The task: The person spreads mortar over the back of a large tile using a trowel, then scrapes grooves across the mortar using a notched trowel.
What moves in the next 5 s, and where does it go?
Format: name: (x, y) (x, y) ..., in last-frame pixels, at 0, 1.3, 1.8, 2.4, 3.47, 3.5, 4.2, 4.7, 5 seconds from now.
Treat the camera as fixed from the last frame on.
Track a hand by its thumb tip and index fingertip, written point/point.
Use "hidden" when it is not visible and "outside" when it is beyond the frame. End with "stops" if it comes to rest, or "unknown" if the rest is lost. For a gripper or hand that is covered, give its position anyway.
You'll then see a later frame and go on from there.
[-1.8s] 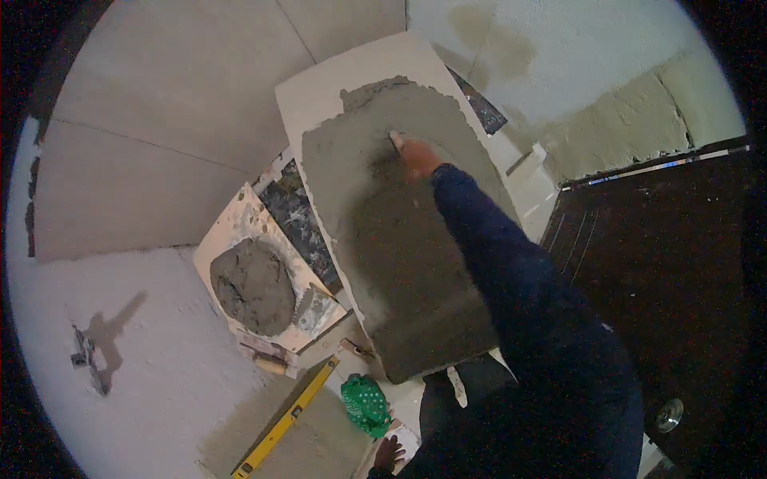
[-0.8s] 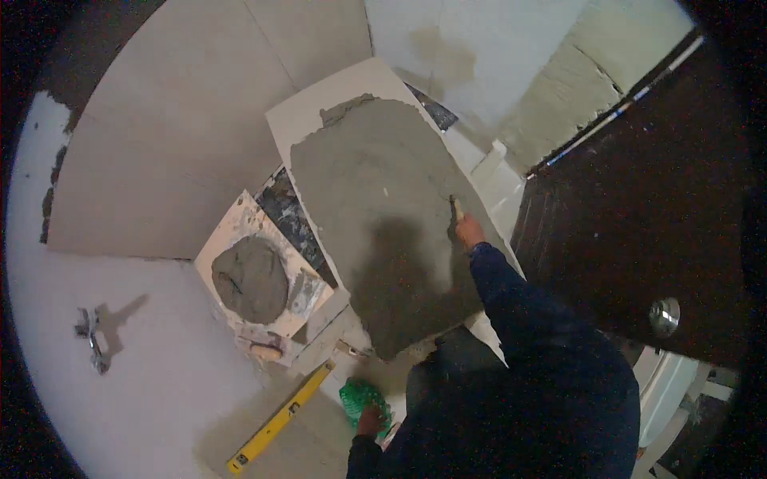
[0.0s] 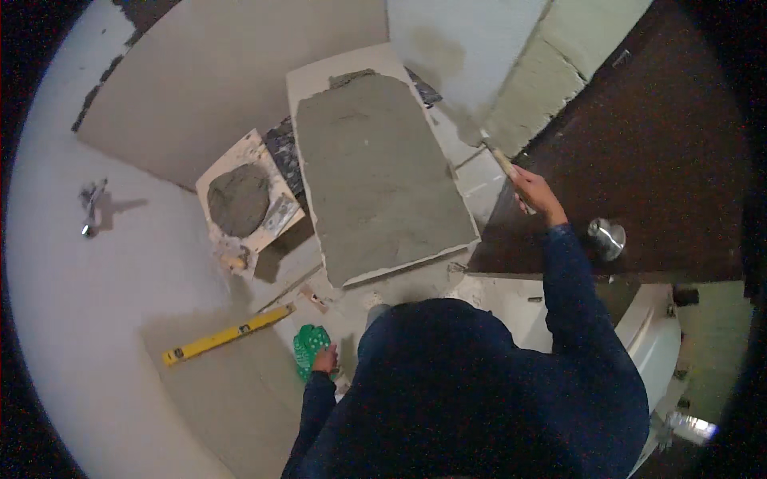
wooden-handled trowel: (499, 156) (472, 179) (419, 121) (389, 121) (355, 90) (352, 88) (406, 59) (408, 85) (405, 77)
left hand: (341, 351)/(333, 343) (448, 276)/(439, 276) (497, 286)/(493, 298) (544, 269)/(536, 281) (496, 190)/(496, 208) (497, 188)/(496, 207) (510, 215)/(507, 228) (509, 210)/(509, 228) (467, 177)/(463, 196)
right hand: (514, 175)/(509, 170) (482, 182)/(470, 173) (427, 117)/(422, 117) (396, 110)/(397, 116) (370, 89)/(360, 91) (368, 87)/(358, 89) (423, 62)/(413, 59) (433, 78)/(426, 79) (422, 70)/(415, 70)

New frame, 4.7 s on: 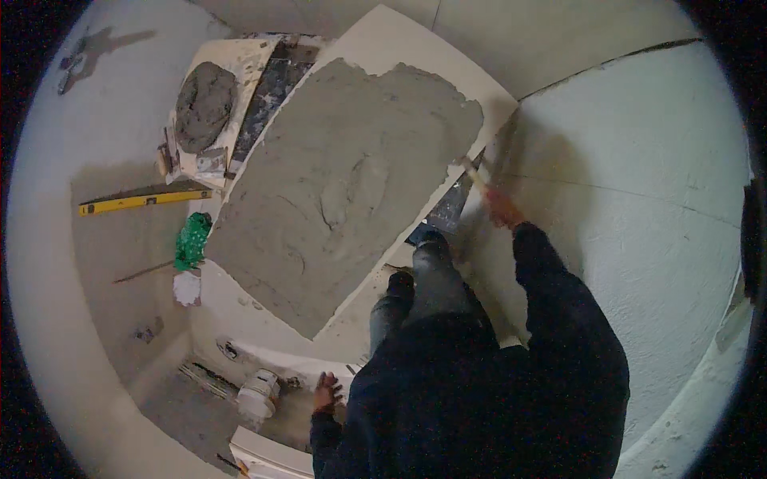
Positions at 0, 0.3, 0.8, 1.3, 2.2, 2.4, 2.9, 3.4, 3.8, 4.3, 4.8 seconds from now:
wooden-handled trowel: (471, 171) (459, 177) (433, 118) (364, 107) (376, 62) (369, 70) (396, 47) (444, 41) (401, 101) (490, 123) (471, 158)
left hand: (332, 370)/(328, 367) (319, 336)/(315, 329) (337, 365)/(330, 358) (339, 366)/(336, 360) (358, 361)/(351, 355) (362, 358)/(353, 349) (360, 361)/(354, 354) (343, 351)/(345, 354) (365, 361)/(356, 346) (323, 344)/(319, 339) (332, 362)/(329, 356)
right hand: (497, 203)/(496, 190) (482, 198)/(481, 184) (447, 131)/(448, 130) (390, 109)/(390, 108) (372, 85)/(378, 80) (366, 93)/(369, 92) (407, 54)/(407, 50) (448, 54)/(452, 58) (417, 110)/(415, 107) (482, 138)/(484, 124) (485, 187)/(481, 176)

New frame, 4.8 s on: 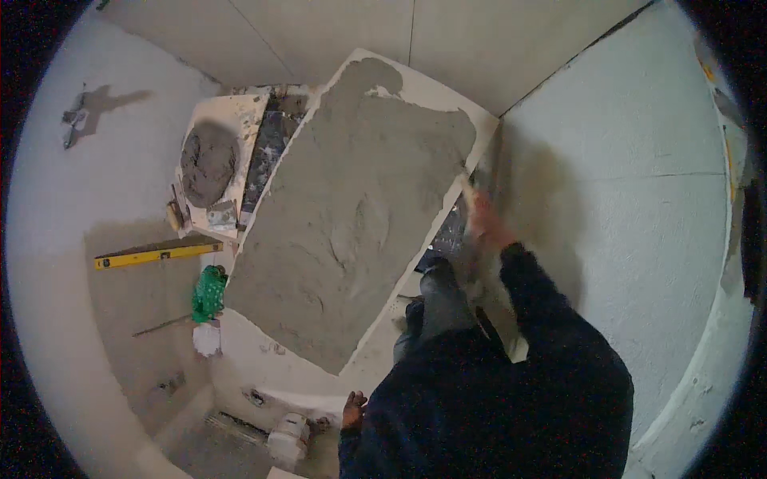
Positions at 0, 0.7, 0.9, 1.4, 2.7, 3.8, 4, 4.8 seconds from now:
wooden-handled trowel: (464, 182) (461, 227) (433, 231) (491, 144) (419, 88) (424, 89) (383, 76) (381, 84)
left hand: (359, 395)/(354, 389) (346, 376)/(339, 372) (344, 373)/(338, 370) (343, 360)/(336, 356) (370, 371)/(359, 362) (383, 379)/(371, 366) (386, 395)/(378, 386) (367, 377)/(362, 377)
right hand: (481, 206)/(476, 197) (483, 240)/(475, 242) (458, 246)/(454, 240) (499, 154)/(499, 149) (425, 101)/(430, 103) (422, 99)/(420, 104) (383, 90)/(384, 94) (401, 93)/(401, 93)

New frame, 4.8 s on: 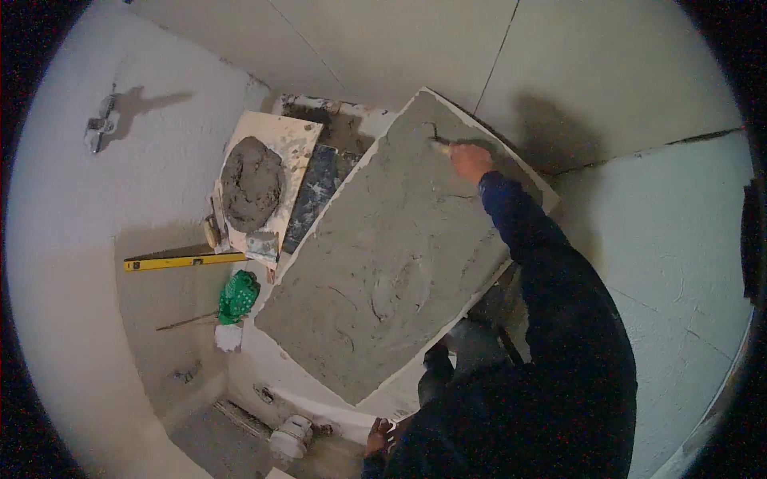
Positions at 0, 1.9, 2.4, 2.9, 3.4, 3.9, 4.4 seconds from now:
wooden-handled trowel: (437, 144) (510, 184) (512, 275) (542, 241) (444, 346) (406, 334) (526, 223)
left hand: (383, 423)/(378, 419) (389, 432)/(384, 413) (382, 410)/(377, 400) (384, 416)/(377, 412) (389, 430)/(381, 423) (399, 442)/(396, 433) (392, 429)/(385, 420)
right hand: (457, 159)/(457, 156) (500, 213)/(502, 211) (530, 290)/(525, 290) (552, 264)/(551, 262) (462, 353)/(459, 346) (432, 342)/(427, 334) (522, 240)/(523, 224)

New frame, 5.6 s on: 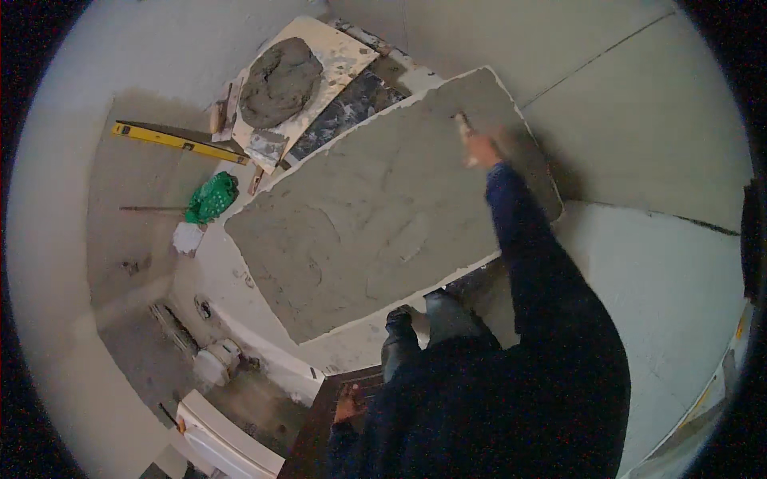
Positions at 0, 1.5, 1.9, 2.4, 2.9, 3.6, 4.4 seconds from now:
wooden-handled trowel: (463, 126) (534, 176) (384, 174) (308, 215) (504, 192) (328, 213) (304, 205)
left hand: (367, 408)/(355, 385) (339, 377)/(342, 365) (328, 391)/(331, 380) (343, 397)/(344, 387) (360, 363)/(356, 357) (353, 399)/(353, 393) (348, 396)/(345, 388)
right hand: (459, 147)/(464, 137) (524, 193)/(530, 184) (386, 193)/(394, 196) (329, 221)/(335, 217) (498, 213)/(506, 209) (332, 234)/(336, 235) (305, 220)/(310, 212)

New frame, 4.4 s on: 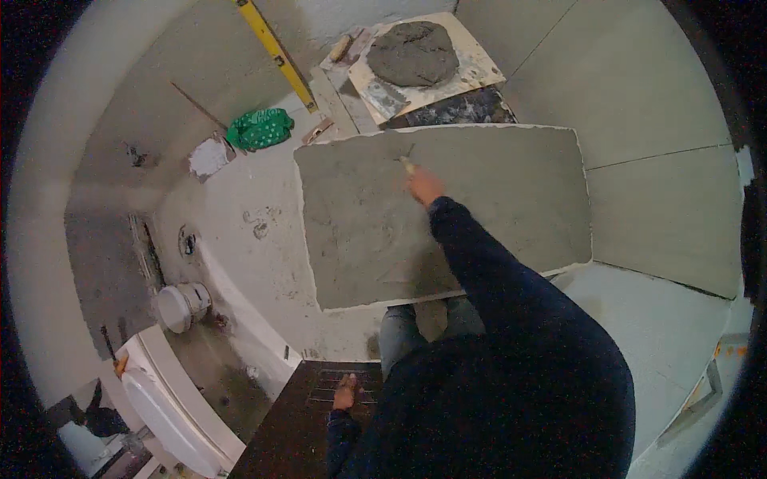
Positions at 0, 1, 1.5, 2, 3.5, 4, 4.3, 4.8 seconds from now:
wooden-handled trowel: (409, 165) (571, 267) (573, 279) (496, 298) (491, 254) (358, 285) (445, 231) (547, 256)
left hand: (359, 385)/(355, 375) (386, 356)/(379, 335) (357, 375)/(358, 362) (371, 366)/(366, 358) (327, 393)/(319, 382) (343, 394)/(333, 384) (344, 391)/(333, 383) (358, 382)/(360, 369)
right hand: (405, 180)/(409, 174) (564, 278)/(568, 274) (570, 301)/(565, 303) (508, 314)/(500, 312) (479, 273)/(479, 270) (380, 297)/(374, 287) (442, 257)/(444, 250) (531, 272)/(537, 268)

